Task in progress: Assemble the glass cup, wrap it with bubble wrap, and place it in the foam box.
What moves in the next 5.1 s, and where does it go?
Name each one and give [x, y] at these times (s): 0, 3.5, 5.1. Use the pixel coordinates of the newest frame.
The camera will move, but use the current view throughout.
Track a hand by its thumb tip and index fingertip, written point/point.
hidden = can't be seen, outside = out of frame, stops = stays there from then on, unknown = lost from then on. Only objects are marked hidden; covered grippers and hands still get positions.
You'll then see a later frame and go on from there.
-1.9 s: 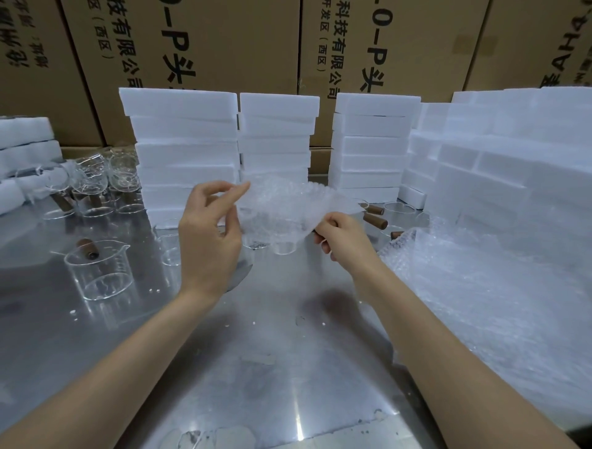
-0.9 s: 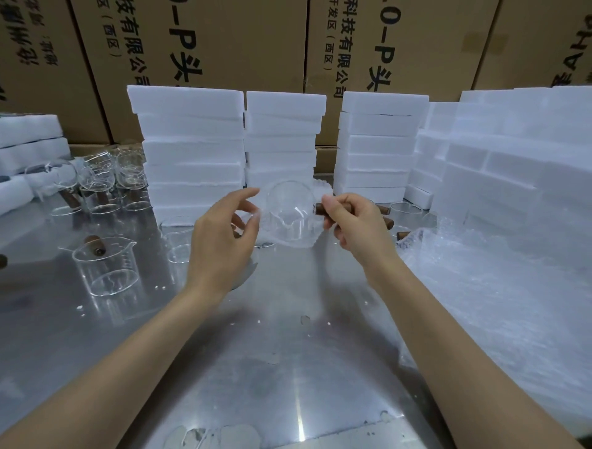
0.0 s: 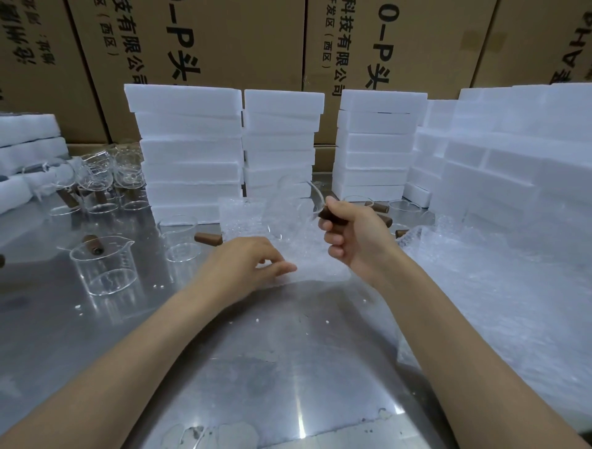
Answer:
glass cup with wooden handle: [292, 209] [289, 234] [283, 262]
bubble wrap sheet: [278, 245] [315, 238] [306, 242]
left hand: [294, 263]/[284, 268] [307, 261]/[296, 215] [299, 278]/[298, 240]
right hand: [322, 201]/[325, 214] [315, 216]/[309, 220] [319, 226]/[315, 228]

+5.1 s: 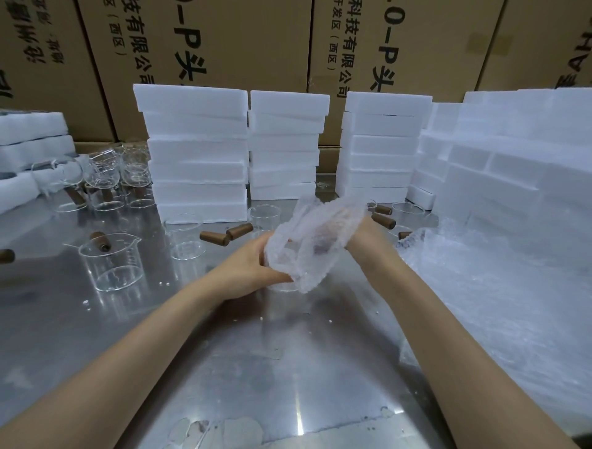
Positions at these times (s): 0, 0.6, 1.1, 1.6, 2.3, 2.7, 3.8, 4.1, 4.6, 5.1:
glass cup with wooden handle: [287, 262] [282, 262] [282, 263] [284, 263] [282, 267] [281, 267] [285, 286] stops
bubble wrap sheet: [310, 243] [284, 242] [285, 247] [292, 251] [283, 264] [277, 265] [294, 286] stops
white foam box base: [288, 125] [288, 125] [288, 125] [288, 125] [288, 125] [288, 125] [288, 125] [288, 125] [291, 120] [318, 114]
white foam box lid: [290, 104] [290, 104] [290, 104] [290, 104] [290, 104] [290, 104] [290, 104] [290, 104] [293, 100] [320, 88]
left hand: [303, 277]/[303, 240] [303, 250]/[305, 230] [297, 256]/[280, 241] [306, 268]/[280, 270] [291, 263]/[292, 267] [284, 258]/[278, 261] [292, 130]/[280, 121] [290, 131]/[252, 126] [286, 127]/[253, 113] [310, 123]/[284, 103]
right hand: [323, 226]/[320, 228] [297, 222]/[291, 252] [303, 231]/[302, 250] [305, 216]/[285, 226] [294, 225]/[296, 253] [285, 236]/[272, 254] [349, 128]/[340, 135] [330, 133]/[328, 131] [326, 132]/[319, 122] [360, 132]/[352, 110]

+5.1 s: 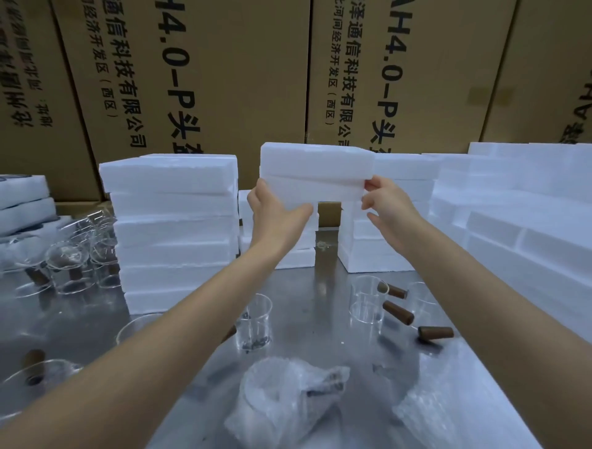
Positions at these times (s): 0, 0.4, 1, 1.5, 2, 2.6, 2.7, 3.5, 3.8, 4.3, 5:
glass cup with wooden handle: [273, 398] [273, 398] [273, 398] [273, 398] [273, 398] [273, 398] [281, 421] [309, 316] [313, 320] [316, 325] hidden
bubble wrap sheet: [282, 400] [282, 400] [282, 400] [282, 400] [282, 400] [282, 400] [291, 418] [320, 310] [324, 315] [329, 319] hidden
white foam box base: [314, 190] [337, 280] [335, 371] [346, 403] [350, 441] outside stops
white foam box lid: [316, 162] [340, 239] [339, 313] [348, 339] [345, 339] [443, 265] [444, 266] [446, 266] [438, 268] [427, 270] [354, 328]
left hand: [306, 201]/[275, 177] [308, 303]/[274, 262] [295, 389]/[263, 341] [291, 389]/[262, 362] [286, 406]/[263, 406] outside/[296, 403] outside/[299, 411] [339, 359]/[319, 315] [356, 365]/[345, 302] [345, 351]/[351, 326] [288, 337]/[273, 287]
right hand: [365, 207]/[353, 181] [395, 297]/[394, 251] [406, 367]/[404, 323] [454, 331]/[420, 348] [407, 325]/[400, 339] [476, 321]/[448, 313] [478, 321]/[449, 314] [480, 325]/[452, 320] [476, 323]/[450, 317] [470, 323]/[445, 315] [416, 316]/[416, 313]

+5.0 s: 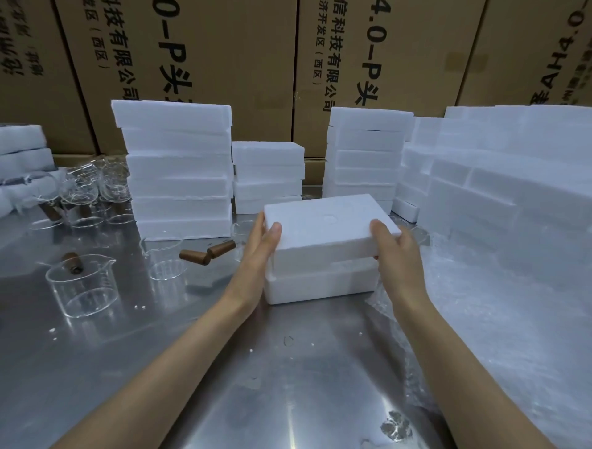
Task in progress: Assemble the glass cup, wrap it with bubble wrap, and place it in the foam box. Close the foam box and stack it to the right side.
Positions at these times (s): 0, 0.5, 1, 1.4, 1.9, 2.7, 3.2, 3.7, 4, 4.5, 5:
white foam box base: [322, 280] [321, 284] [324, 283] [352, 195] [374, 184] [377, 221] stops
white foam box lid: [328, 227] [321, 246] [322, 246] [349, 160] [374, 160] [377, 201] stops
glass cup with wooden handle: hidden hidden hidden [350, 229] [350, 229] [350, 229] [350, 229] [350, 229] [350, 229] [313, 230] [277, 241]
left hand: [279, 225]/[267, 204] [271, 227]/[276, 226] [273, 237]/[280, 242] [297, 152]/[313, 157] [337, 161]/[342, 161] [343, 198]/[343, 207] [351, 193]/[348, 205] [330, 178]/[332, 201] [311, 213]/[328, 225] [273, 245]/[279, 245] [296, 260]/[273, 218]
right hand: [376, 219]/[377, 221] [367, 233]/[372, 238] [367, 233]/[371, 246] [397, 154]/[396, 165] [407, 164]/[404, 170] [403, 200]/[406, 204] [406, 199]/[406, 203] [404, 176]/[418, 182] [370, 216]/[374, 222] [329, 244]/[329, 250] [302, 239]/[301, 252]

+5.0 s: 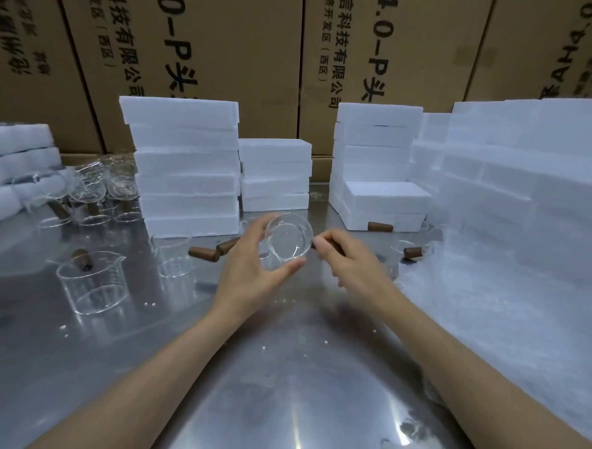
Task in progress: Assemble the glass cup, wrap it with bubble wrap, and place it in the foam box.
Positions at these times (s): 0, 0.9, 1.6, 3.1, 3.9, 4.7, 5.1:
glass cup with wooden handle: [289, 237] [287, 260] [311, 259] [302, 261] [298, 265] [314, 247] [316, 248]
left hand: [307, 257]/[283, 214] [309, 235]/[294, 235] [306, 278]/[315, 232] [308, 230]/[323, 245] [326, 243]/[300, 238] [320, 278]/[319, 217] [327, 263]/[323, 218]
right hand: [313, 236]/[312, 248] [329, 231]/[326, 257] [344, 253]/[334, 259] [327, 234]/[332, 280] [318, 251]/[324, 292] [322, 255]/[336, 280] [322, 257]/[335, 280]

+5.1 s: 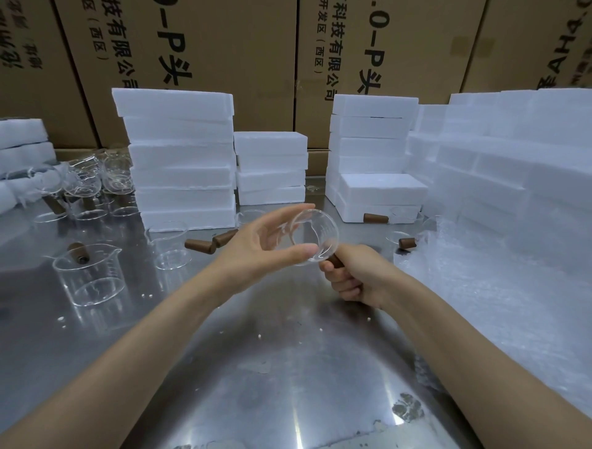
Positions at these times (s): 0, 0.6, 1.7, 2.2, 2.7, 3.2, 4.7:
glass cup with wooden handle: [310, 236] [289, 253] [292, 253] [290, 244] [288, 234] [281, 225] [316, 224]
left hand: [321, 251]/[317, 207] [305, 219]/[293, 227] [305, 227]/[303, 243] [297, 218]/[295, 227] [311, 234]/[269, 196] [299, 244]/[275, 186] [311, 248]/[266, 185]
right hand: [317, 247]/[330, 268] [316, 251]/[316, 277] [321, 232]/[318, 269] [325, 229]/[315, 257] [312, 226]/[309, 227] [318, 216]/[316, 219] [320, 217]/[301, 229]

